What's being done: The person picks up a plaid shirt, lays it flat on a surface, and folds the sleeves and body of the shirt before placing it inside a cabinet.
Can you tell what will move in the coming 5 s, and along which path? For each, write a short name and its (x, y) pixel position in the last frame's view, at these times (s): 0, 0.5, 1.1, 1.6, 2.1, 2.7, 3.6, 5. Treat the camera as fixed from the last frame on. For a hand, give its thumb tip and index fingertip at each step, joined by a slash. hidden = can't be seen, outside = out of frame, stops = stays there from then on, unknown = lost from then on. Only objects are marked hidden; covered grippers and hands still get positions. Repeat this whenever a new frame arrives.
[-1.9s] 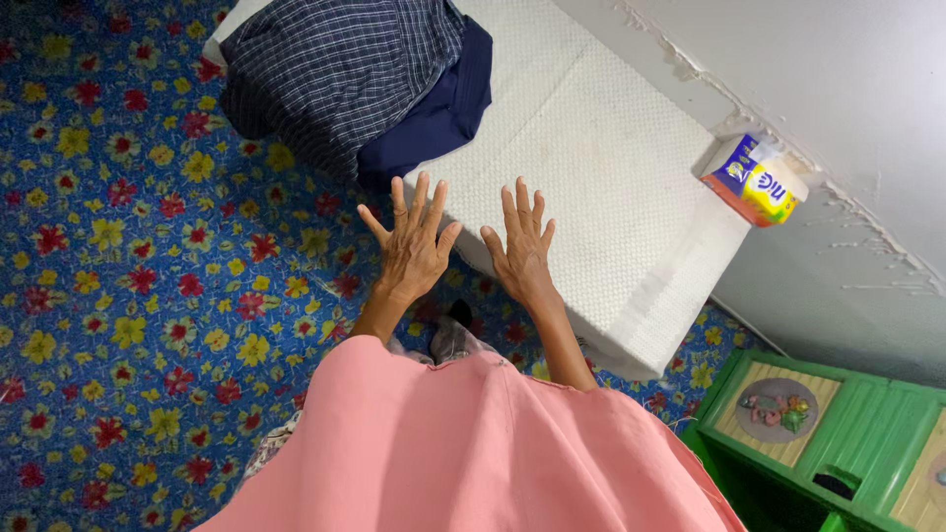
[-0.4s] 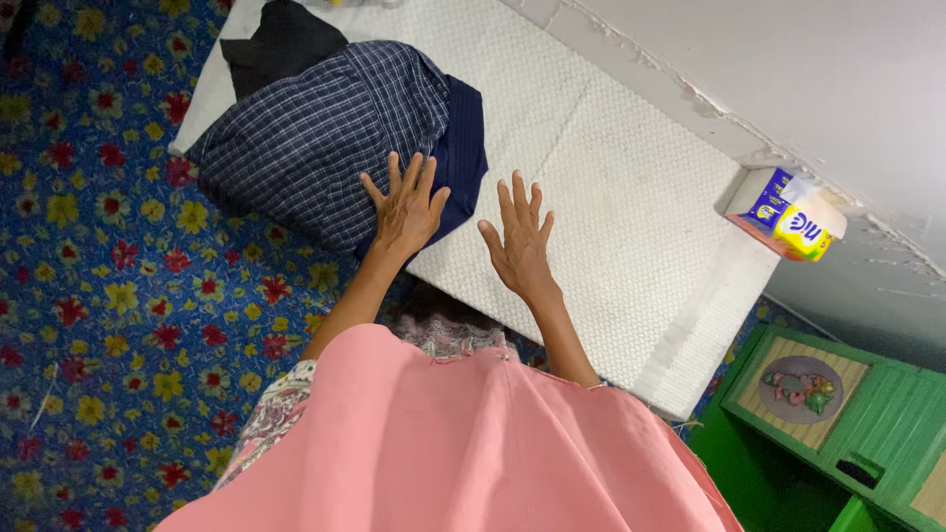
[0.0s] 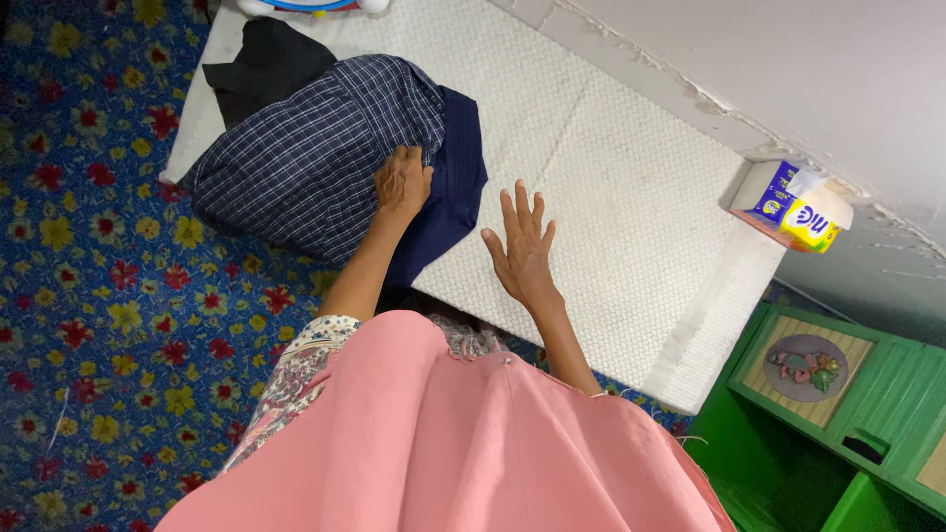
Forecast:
blue plaid shirt: (313, 155) (282, 164) (283, 290) (443, 517) outside outside outside outside
left hand: (430, 170)/(417, 155) (333, 150)/(336, 159) (276, 313)/(265, 294) (425, 501)/(431, 473) outside outside outside/(314, 529) outside
right hand: (485, 233)/(504, 193) (478, 231)/(498, 190) (457, 284)/(468, 234) (463, 421)/(455, 342) (467, 456)/(447, 414) (451, 494)/(450, 484) outside outside

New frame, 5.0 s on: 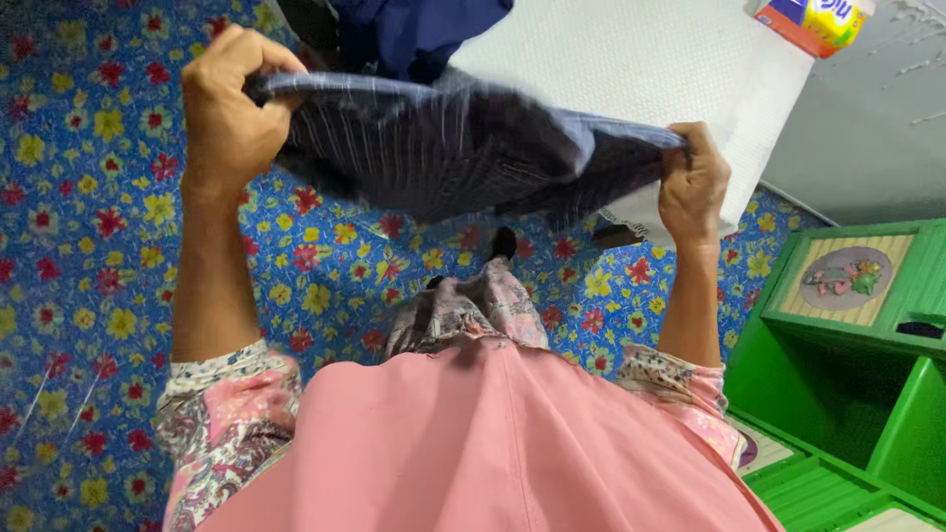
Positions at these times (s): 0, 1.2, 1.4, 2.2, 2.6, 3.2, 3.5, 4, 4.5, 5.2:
blue plaid shirt: (458, 148) outside outside (565, 80) (557, 89) (560, 78) (567, 82) (564, 100) stops
right hand: (669, 137)/(665, 136) outside outside (779, 9)/outside (759, 69)/(762, 41) (662, 154)/(679, 133) (636, 106)/(652, 85) (630, 83)/(645, 65) (629, 80)/(647, 65) (611, 181)/(632, 158)

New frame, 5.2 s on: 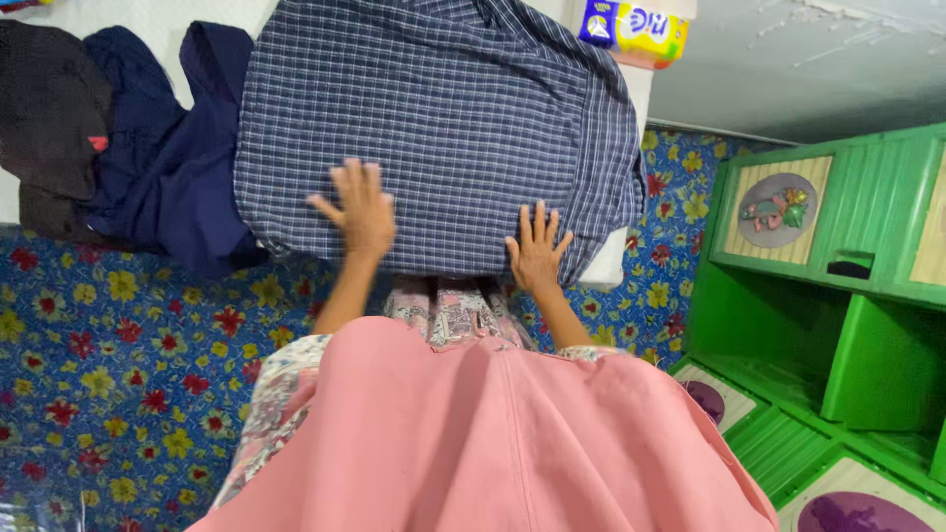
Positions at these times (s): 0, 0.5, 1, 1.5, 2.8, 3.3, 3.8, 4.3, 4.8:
blue plaid shirt: (436, 136) (436, 136) (436, 136) (472, 165) (434, 170) (409, 160) (397, 157) (407, 159) (398, 159)
left hand: (389, 196)/(371, 165) (406, 252)/(400, 226) (316, 252)/(292, 243) (311, 254)/(308, 255) (349, 256)/(345, 240) (426, 237)/(418, 202) (457, 238)/(438, 192) stops
right hand: (507, 237)/(523, 207) (519, 276)/(535, 244) (471, 283)/(487, 245) (448, 305)/(472, 251) (480, 276)/(502, 251) (552, 240)/(564, 223) (587, 182)/(607, 153) (601, 182)/(609, 182) (627, 193)/(628, 209)

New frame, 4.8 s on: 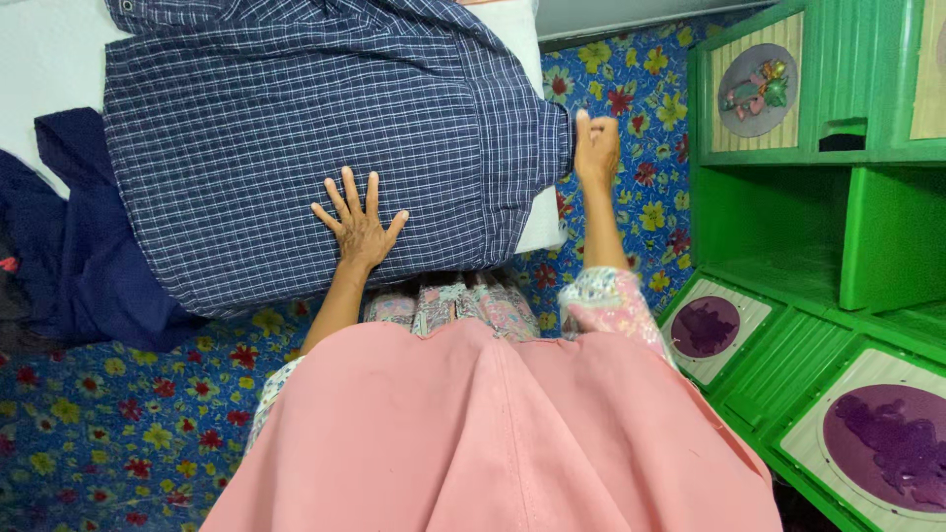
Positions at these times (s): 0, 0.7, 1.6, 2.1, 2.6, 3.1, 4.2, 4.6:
blue plaid shirt: (328, 155) (324, 152) (329, 129) stops
left hand: (408, 214)/(372, 174) (406, 213)/(374, 172) (301, 140)/(285, 113) (306, 82)/(292, 47) (270, 55)/(243, 20) (226, 160)/(204, 133) (244, 262)/(211, 245) (355, 246)/(344, 217)
right hand: (576, 117)/(586, 133) (467, 185)/(477, 144) (474, 15)/(485, 6) (378, 64)/(387, 22) (379, 58)/(405, 14) (417, 166)/(429, 129) (457, 234)/(476, 200) (414, 243)/(423, 207)

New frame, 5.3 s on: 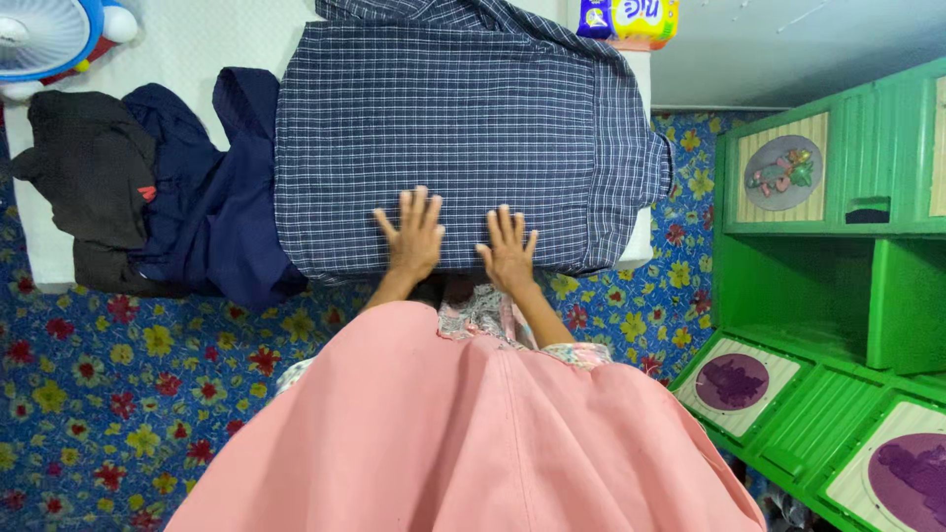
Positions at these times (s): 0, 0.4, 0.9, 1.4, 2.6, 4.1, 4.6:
left hand: (436, 227)/(429, 198) (369, 194)/(360, 166) (464, 139)/(459, 110) (359, 69)/(333, 42) (454, 179)/(452, 151) (437, 281)/(427, 253) (362, 321)/(347, 295)
right hand: (481, 247)/(495, 214) (523, 220)/(539, 190) (492, 139)/(502, 110) (530, 97)/(547, 67) (481, 190)/(487, 158) (511, 291)/(525, 261) (592, 318)/(621, 296)

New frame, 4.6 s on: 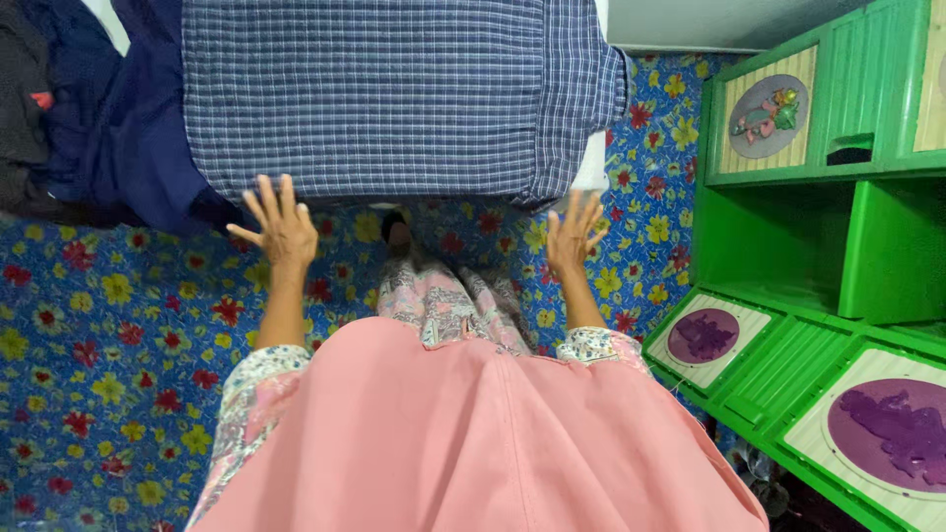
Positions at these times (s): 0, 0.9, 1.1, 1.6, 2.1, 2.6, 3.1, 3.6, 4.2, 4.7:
blue plaid shirt: (392, 86) (380, 106) (383, 101) (393, 105) (418, 67) (430, 53) (430, 65) (434, 74) (392, 66) (388, 63)
left hand: (306, 206)/(289, 178) (390, 234)/(386, 188) (395, 232)/(390, 185) (427, 235)/(431, 193) (306, 176)/(309, 147) (261, 73)/(246, 70) (376, 90)/(368, 57) (301, 84)/(286, 54) (467, 170)/(454, 158) (440, 55)/(443, 48)
right hand: (550, 216)/(579, 192) (519, 234)/(521, 233) (497, 259)/(503, 259) (513, 273)/(508, 260) (584, 168)/(563, 157) (587, 59)/(571, 56) (462, 109)/(482, 68) (443, 134)/(448, 103) (529, 167)/(543, 132) (547, 151)/(545, 142)

